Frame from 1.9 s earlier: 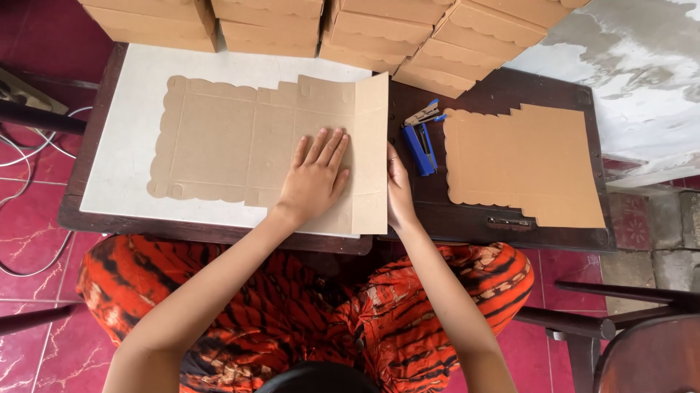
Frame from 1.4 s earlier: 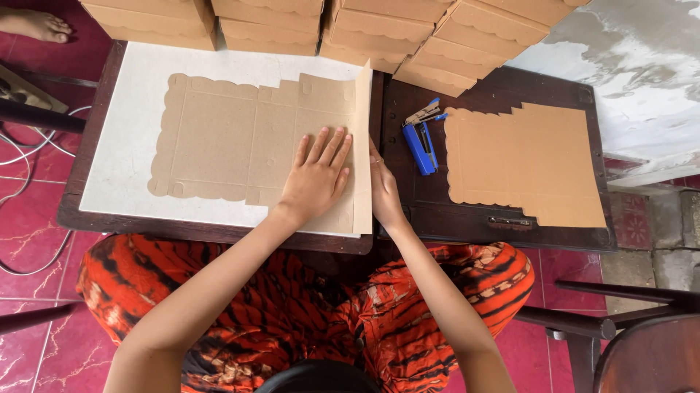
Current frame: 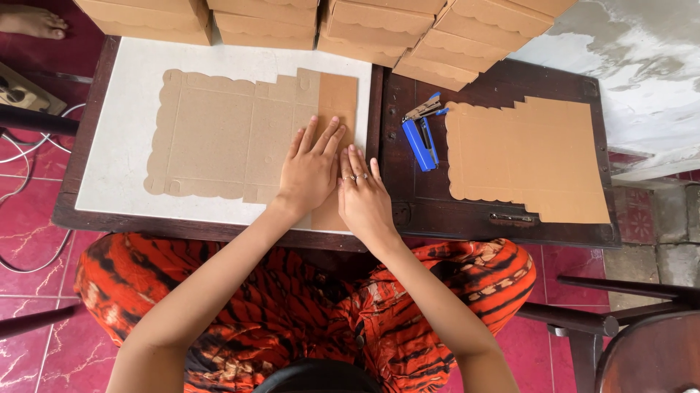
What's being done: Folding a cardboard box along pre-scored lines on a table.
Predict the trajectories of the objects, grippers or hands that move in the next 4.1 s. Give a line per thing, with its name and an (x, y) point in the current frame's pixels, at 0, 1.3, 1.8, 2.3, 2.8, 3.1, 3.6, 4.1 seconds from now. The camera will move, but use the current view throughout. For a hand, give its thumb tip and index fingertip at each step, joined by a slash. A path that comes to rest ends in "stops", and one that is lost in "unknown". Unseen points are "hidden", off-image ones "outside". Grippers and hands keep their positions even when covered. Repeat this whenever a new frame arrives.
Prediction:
left hand: (334, 160)/(344, 128) (333, 161)/(343, 129) (336, 160)/(343, 127) (335, 159)/(343, 127) (336, 155)/(344, 134) (364, 170)/(372, 164) (360, 167)/(365, 156) (354, 159)/(363, 149)
right hand: (341, 180)/(342, 151) (349, 169)/(350, 138) (347, 185)/(354, 150) (351, 143)/(359, 110) (336, 212)/(338, 224) (346, 184)/(346, 191) (346, 172)/(341, 169) (345, 168)/(340, 163)

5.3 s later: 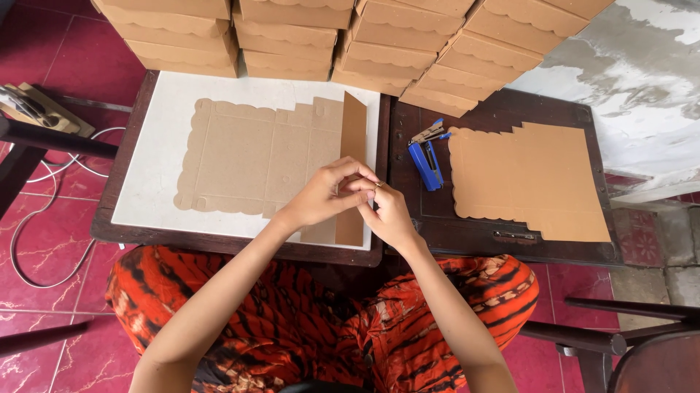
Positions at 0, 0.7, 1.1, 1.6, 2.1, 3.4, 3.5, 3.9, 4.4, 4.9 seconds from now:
left hand: (374, 196)/(377, 180) (374, 196)/(377, 182) (374, 198)/(377, 184) (372, 196)/(376, 185) (348, 185)/(355, 157) stops
right hand: (356, 193)/(349, 194) (353, 193)/(347, 194) (352, 193)/(346, 197) (352, 191)/(345, 197) (354, 195)/(348, 165) (361, 171)/(359, 142) (360, 177)/(358, 147) (359, 196)/(359, 167) (360, 204)/(360, 176) (359, 185)/(358, 157)

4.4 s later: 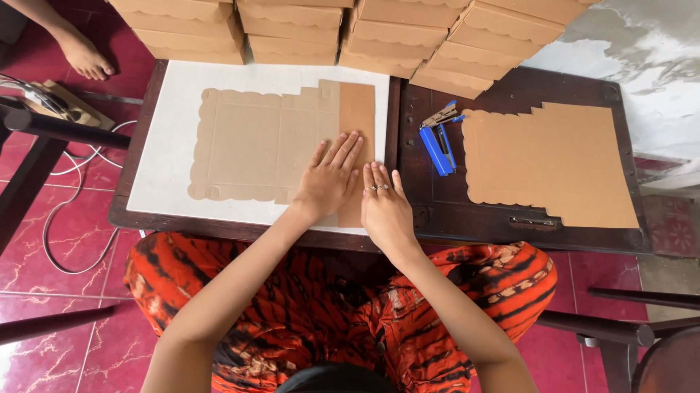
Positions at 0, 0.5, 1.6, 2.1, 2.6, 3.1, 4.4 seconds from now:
scalloped brown cardboard box blank: (290, 152) (289, 154) (287, 154) (288, 153) (288, 153) (288, 153) (312, 152)
left hand: (355, 174)/(360, 143) (354, 175)/(359, 144) (348, 161)/(345, 130) (348, 162)/(345, 130) (349, 162)/(338, 129) (352, 160)/(345, 128) (333, 146)/(343, 125)
right hand: (367, 192)/(367, 164) (366, 173)/(364, 145) (368, 191)/(365, 156) (371, 164)/(368, 132) (369, 160)/(375, 133) (379, 156)/(373, 145) (353, 175)/(351, 141)

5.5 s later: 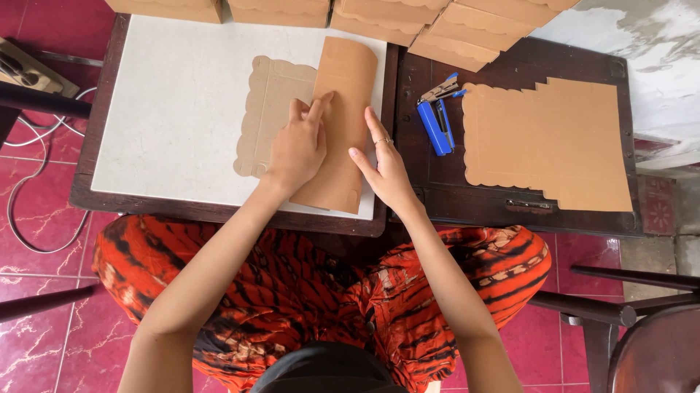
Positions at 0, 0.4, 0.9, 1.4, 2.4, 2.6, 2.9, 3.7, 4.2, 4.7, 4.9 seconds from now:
left hand: (318, 128)/(330, 98) (336, 128)/(326, 100) (349, 143)/(356, 108) stops
right hand: (353, 150)/(367, 109) (349, 156)/(358, 113) (347, 157)/(354, 117) (354, 169)/(355, 140) (368, 149)/(363, 120) (366, 135)/(364, 106) (368, 122)/(365, 93) (369, 141)/(363, 112) (371, 159)/(361, 132) (366, 169)/(360, 148) (360, 171)/(359, 148)

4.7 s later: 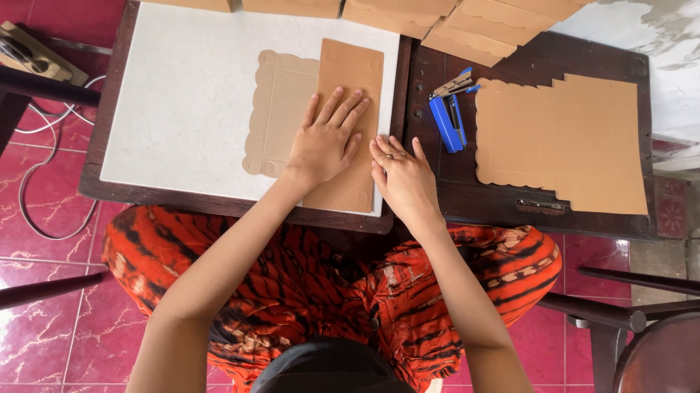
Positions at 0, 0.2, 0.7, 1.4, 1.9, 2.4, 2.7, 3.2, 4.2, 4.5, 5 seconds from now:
right hand: (375, 164)/(370, 142) (369, 166)/(369, 142) (364, 169)/(380, 115) (365, 175)/(374, 93) (368, 160)/(372, 89) (368, 151)/(371, 90) (367, 151)/(372, 90) (368, 137)/(373, 98) (363, 173)/(372, 130) (362, 176)/(366, 118) (365, 152)/(377, 111)

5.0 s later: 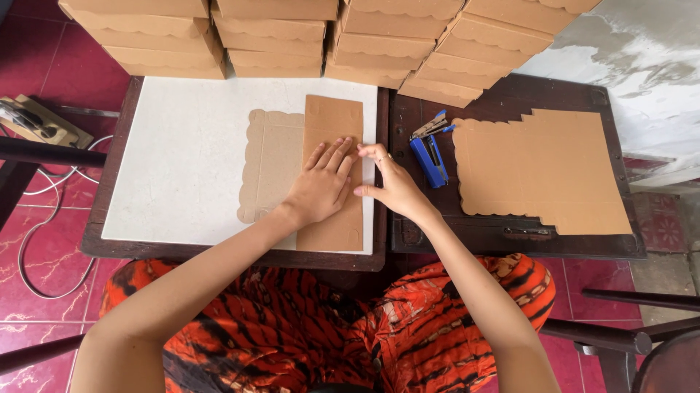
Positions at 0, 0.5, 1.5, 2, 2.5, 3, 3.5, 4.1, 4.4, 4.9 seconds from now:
scalloped brown cardboard box blank: (304, 171) (304, 171) (304, 170) (309, 169) (311, 172) (307, 174) (307, 174) (307, 174) (311, 174) (368, 173)
left hand: (349, 181)/(357, 155) (350, 181)/(356, 155) (336, 163)/(319, 118) (302, 134)/(296, 113) (352, 160)/(384, 157) (308, 145)/(304, 118) (292, 137)/(291, 113) (269, 112)/(257, 116) (231, 72)/(257, 91) (345, 179)/(357, 145)
right hand: (353, 193)/(361, 155) (357, 169)/(354, 136) (350, 186)/(365, 153) (351, 184)/(365, 152) (390, 143)/(369, 144) (344, 188)/(333, 159) (333, 200)/(326, 176) (335, 208)/(329, 175) (334, 207)/(333, 175) (340, 189)/(334, 146)

